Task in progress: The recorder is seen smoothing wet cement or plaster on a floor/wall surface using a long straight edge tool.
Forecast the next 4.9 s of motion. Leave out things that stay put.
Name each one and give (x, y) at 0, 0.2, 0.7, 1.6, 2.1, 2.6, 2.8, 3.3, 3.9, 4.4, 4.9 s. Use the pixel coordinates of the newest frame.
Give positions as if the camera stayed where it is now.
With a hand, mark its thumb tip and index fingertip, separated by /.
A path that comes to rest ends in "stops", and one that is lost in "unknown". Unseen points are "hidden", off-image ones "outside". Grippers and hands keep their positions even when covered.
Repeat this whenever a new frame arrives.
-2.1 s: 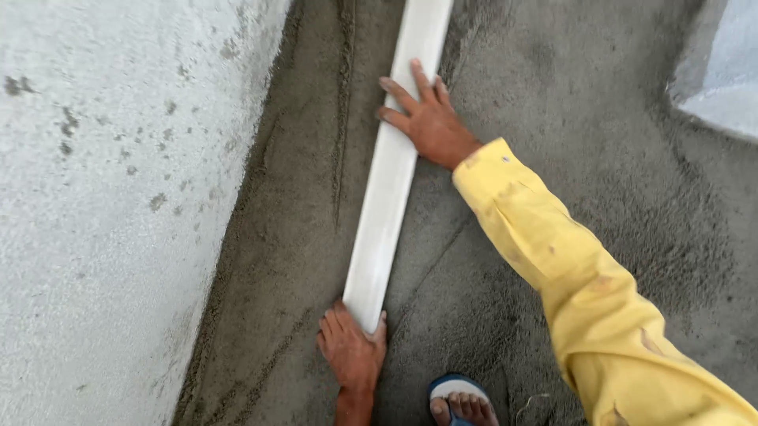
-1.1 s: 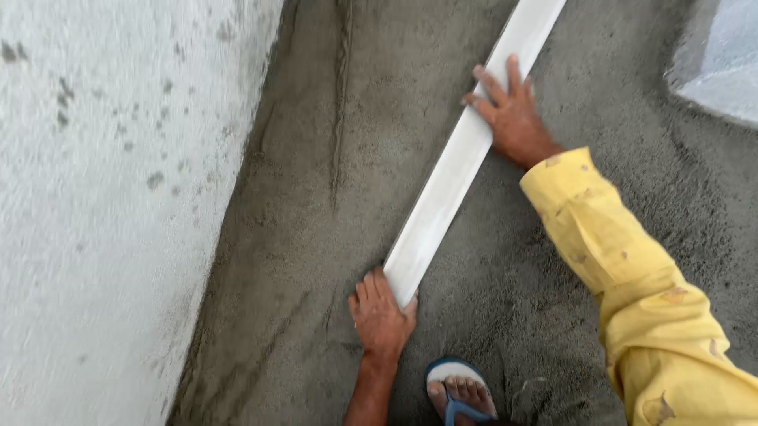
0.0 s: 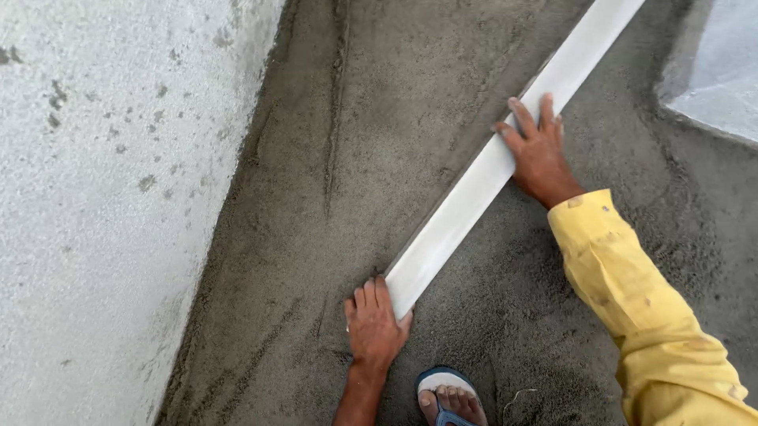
long white straight edge: (497, 160) (475, 156) (457, 162) (476, 160) (503, 167) (492, 163) (474, 158) (471, 162) (448, 164) (469, 159) (470, 167)
left hand: (406, 315)/(375, 279) (407, 305)/(372, 273) (397, 311)/(359, 283) (415, 307)/(380, 279) (421, 321)/(388, 286) (412, 315)/(382, 281) (409, 311)/(372, 280) (403, 312)/(364, 286) (399, 314)/(358, 291) (399, 316)/(364, 289) (400, 313)/(365, 286)
right hand: (509, 158)/(487, 128) (502, 143)/(481, 115) (492, 143)/(461, 118) (495, 142)/(474, 117) (516, 158)/(495, 126) (511, 164)/(491, 133) (500, 151)/(473, 119) (493, 150)/(462, 122) (473, 144)/(444, 124) (491, 157)/(466, 130) (502, 158)/(473, 128)

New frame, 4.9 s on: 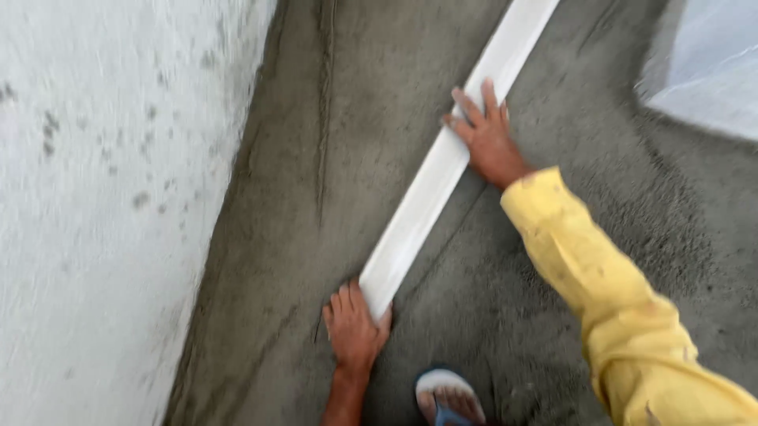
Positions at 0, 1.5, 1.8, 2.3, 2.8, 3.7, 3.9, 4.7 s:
long white straight edge: (448, 157) (478, 172) (471, 168) (447, 170) (431, 170) (400, 175) (417, 174) (470, 162)
left hand: (387, 306)/(352, 279) (400, 319)/(368, 285) (398, 322)/(364, 290) (397, 317)/(360, 288) (392, 317)/(352, 292) (380, 319)/(336, 303) (394, 319)/(351, 299) (411, 324)/(374, 292)
right hand: (480, 148)/(449, 120) (505, 170)/(476, 144) (496, 163)/(464, 137) (477, 153)/(450, 129) (465, 143)/(430, 128) (423, 140)/(389, 131) (442, 141)/(413, 125) (500, 155)/(469, 130)

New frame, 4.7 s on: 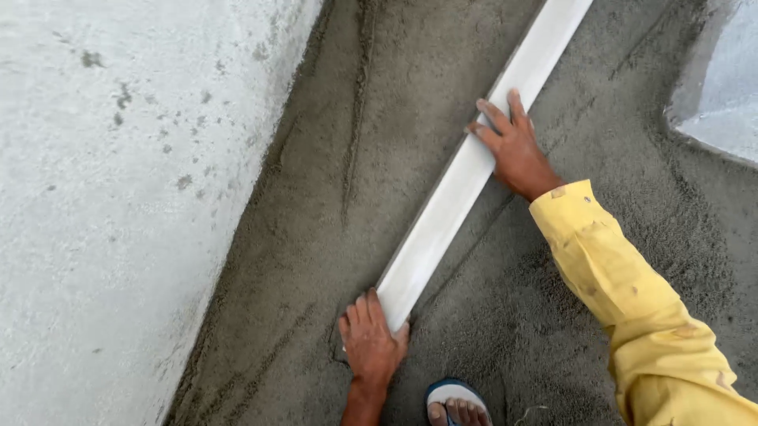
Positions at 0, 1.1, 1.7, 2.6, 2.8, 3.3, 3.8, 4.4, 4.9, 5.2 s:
long white straight edge: (471, 163) (435, 168) (299, 248) (281, 238) (278, 237) (282, 226) (302, 172) (320, 166) (311, 223) (294, 197)
left hand: (405, 322)/(370, 288) (386, 334)/(349, 307) outside (270, 390)/(223, 379) (270, 383)/(223, 373) (277, 375)/(229, 366) (291, 300)/(244, 285) (295, 309)/(252, 287) (279, 392)/(237, 370) (277, 351)/(233, 340)
right hand: (502, 159)/(472, 133) (470, 160)/(432, 140) (297, 290)/(255, 281) (311, 213)/(269, 202) (306, 206)/(265, 197) (303, 195)/(265, 189) (336, 125)/(298, 110) (355, 128)/(318, 112) (344, 218)/(303, 199) (319, 174)/(278, 165)

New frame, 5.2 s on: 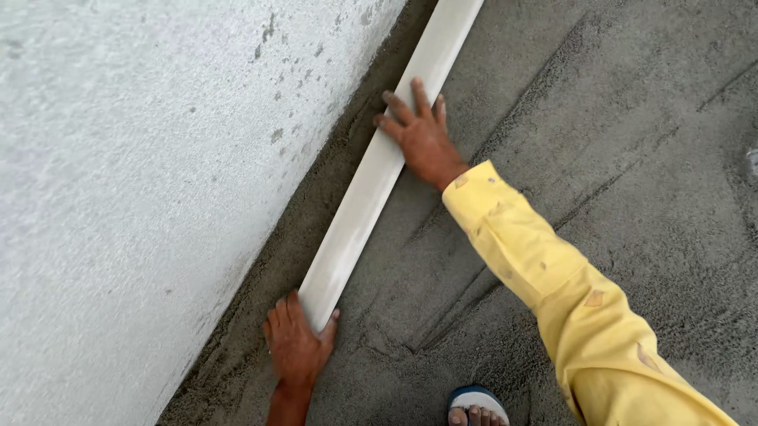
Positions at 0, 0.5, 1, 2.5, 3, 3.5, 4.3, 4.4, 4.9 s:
long white straight edge: (383, 159) (389, 117) (408, 149) outside outside outside outside outside outside
left hand: (335, 314)/(290, 295) (353, 258)/(309, 235) (354, 292)/(313, 261) outside outside unknown
right hand: (415, 138)/(374, 122) (429, 70)/(396, 51) (449, 117)/(417, 95) unknown

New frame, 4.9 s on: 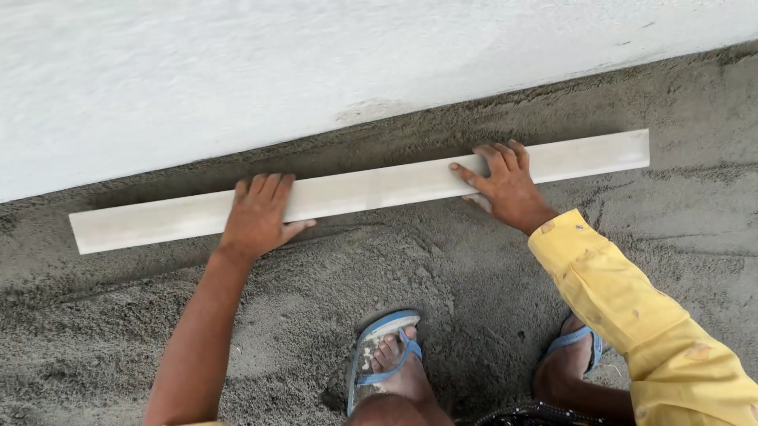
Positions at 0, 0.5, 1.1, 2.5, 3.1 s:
long white straight edge: (367, 189) (447, 122) (479, 140) (389, 171) (369, 173)
left hand: (312, 227)/(287, 179) (369, 165)/(336, 117) (417, 163)/(393, 109) (330, 192)/(308, 140) (353, 215)/(328, 159)
right hand: (468, 200)/(451, 169) (543, 145)/(537, 108) (588, 155)/(589, 115) (487, 225)/(492, 192) (514, 215)/(508, 179)

